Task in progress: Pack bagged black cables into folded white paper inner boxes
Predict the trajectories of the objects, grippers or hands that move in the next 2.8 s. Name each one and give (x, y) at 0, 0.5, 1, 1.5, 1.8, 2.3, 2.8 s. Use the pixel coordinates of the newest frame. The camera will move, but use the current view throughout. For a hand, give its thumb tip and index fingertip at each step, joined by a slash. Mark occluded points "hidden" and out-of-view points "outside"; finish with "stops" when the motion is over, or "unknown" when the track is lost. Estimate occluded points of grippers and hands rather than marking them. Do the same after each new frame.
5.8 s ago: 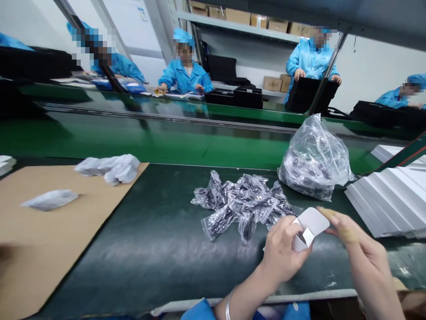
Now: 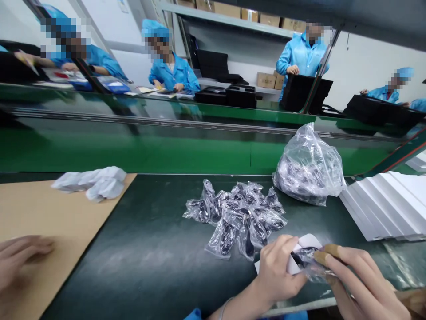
white paper inner box: (297, 255) (299, 257) (301, 247) (296, 250) (299, 250) (297, 256) (297, 256)
bagged black cable: (313, 260) (318, 259) (323, 250) (304, 248) hidden hidden hidden
left hand: (314, 273)/(301, 243) (319, 271)/(303, 244) (315, 252)/(301, 245) (312, 259)/(290, 233) (314, 261)/(292, 237) (305, 260)/(291, 244) (306, 265)/(292, 245)
right hand: (338, 269)/(320, 261) (340, 267)/(317, 261) (350, 274)/(331, 256) (330, 263)/(312, 255) (320, 259)/(312, 244) (308, 269)/(300, 249) (304, 280)/(295, 263)

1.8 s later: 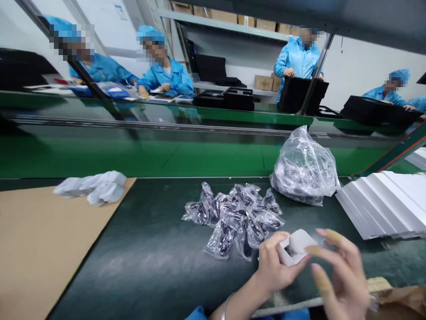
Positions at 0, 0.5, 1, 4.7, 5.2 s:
white paper inner box: hidden hidden hidden (231, 239) (298, 253)
bagged black cable: hidden hidden hidden (312, 245) (318, 259)
left hand: (307, 259)/(286, 236) (299, 258)/(285, 243) (300, 262)/(285, 244) (232, 246)/(219, 227) (309, 268)/(297, 238)
right hand: (311, 256)/(304, 242) (301, 266)/(292, 247) (297, 277)/(289, 260) (316, 243)/(312, 229) (332, 269)/(307, 258)

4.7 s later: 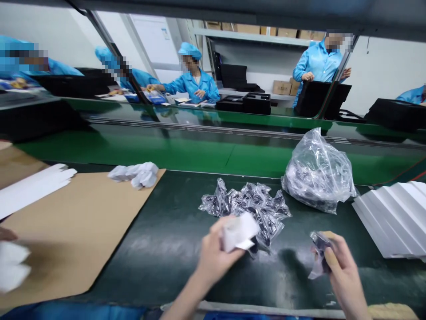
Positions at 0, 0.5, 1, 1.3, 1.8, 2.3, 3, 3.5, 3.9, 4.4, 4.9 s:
white paper inner box: (238, 233) (303, 255) (298, 252) (301, 253) (302, 250) (301, 246) (300, 260) (301, 266) (299, 266) (292, 270) (292, 264)
bagged black cable: (320, 252) (323, 264) (307, 255) (313, 257) (301, 251) (300, 247) (293, 264) hidden hidden hidden hidden
left hand: (239, 239)/(228, 220) (314, 272)/(303, 240) (309, 261)/(300, 238) (309, 263)/(302, 238) (302, 257)/(298, 237) (301, 254)/(296, 235) (297, 263)/(294, 248) (302, 278)/(302, 263) (299, 272)/(305, 265) (299, 282)/(288, 266) (306, 272)/(289, 248)
right hand: (324, 250)/(321, 236) (337, 276)/(311, 261) (317, 260)/(314, 256) (316, 260)/(319, 255) (303, 267)/(299, 260) (304, 264)/(305, 249) (318, 276)/(311, 266) (318, 266)/(298, 254) (317, 268)/(297, 253) (304, 279)/(291, 260) (302, 277)/(296, 267)

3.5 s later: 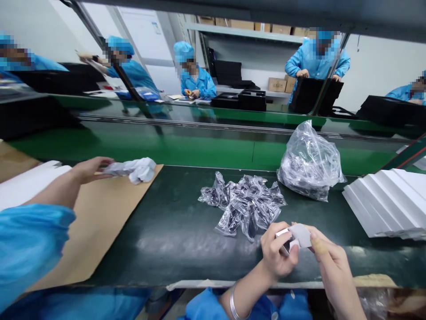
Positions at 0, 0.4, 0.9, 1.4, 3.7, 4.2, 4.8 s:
white paper inner box: (293, 238) (291, 238) (284, 240) (285, 237) outside hidden hidden
left hand: (294, 247)/(293, 234) (291, 243)/(296, 238) (291, 250)/(282, 237) (298, 244)/(283, 225) unknown
right hand: (307, 237)/(291, 230) (306, 239)/(290, 229) (295, 247)/(284, 233) (293, 246)/(288, 238) outside outside (262, 224)/(262, 212)

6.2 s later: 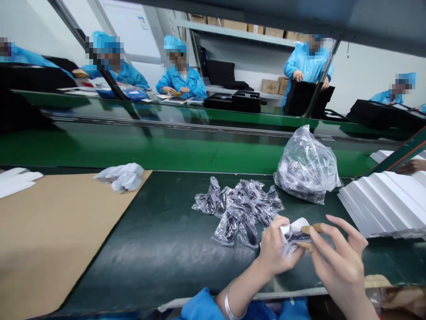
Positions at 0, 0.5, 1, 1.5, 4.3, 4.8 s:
white paper inner box: (290, 237) (299, 241) (293, 244) (288, 241) hidden hidden
bagged black cable: hidden hidden hidden hidden (289, 228) (328, 239)
left hand: (304, 244)/(289, 225) (308, 247)/(298, 228) (301, 252)/(294, 238) (299, 247)/(290, 235) unknown
right hand: (312, 236)/(307, 234) (309, 246)/(294, 240) (311, 243)/(292, 239) (297, 245)/(286, 233) (289, 230)/(284, 218) (326, 235)/(321, 223)

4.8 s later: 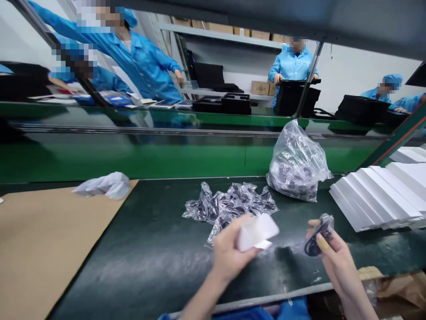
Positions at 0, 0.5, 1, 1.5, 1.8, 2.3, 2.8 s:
white paper inner box: (255, 233) (286, 237) (293, 238) (291, 231) (292, 232) (294, 237) (290, 237)
bagged black cable: (319, 236) (348, 256) (299, 236) (283, 235) hidden hidden hidden
left hand: (257, 239)/(249, 219) (289, 240)/(286, 227) (306, 250)/(293, 231) (296, 238)/(282, 218) (298, 239)/(284, 221) (305, 243)/(288, 226) (299, 241)/(288, 224)
right hand: (317, 233)/(312, 221) (351, 265)/(360, 241) (316, 250)/(307, 242) (300, 244)/(284, 229) (287, 239)/(288, 242) (315, 239)/(303, 227) (301, 247)/(294, 237)

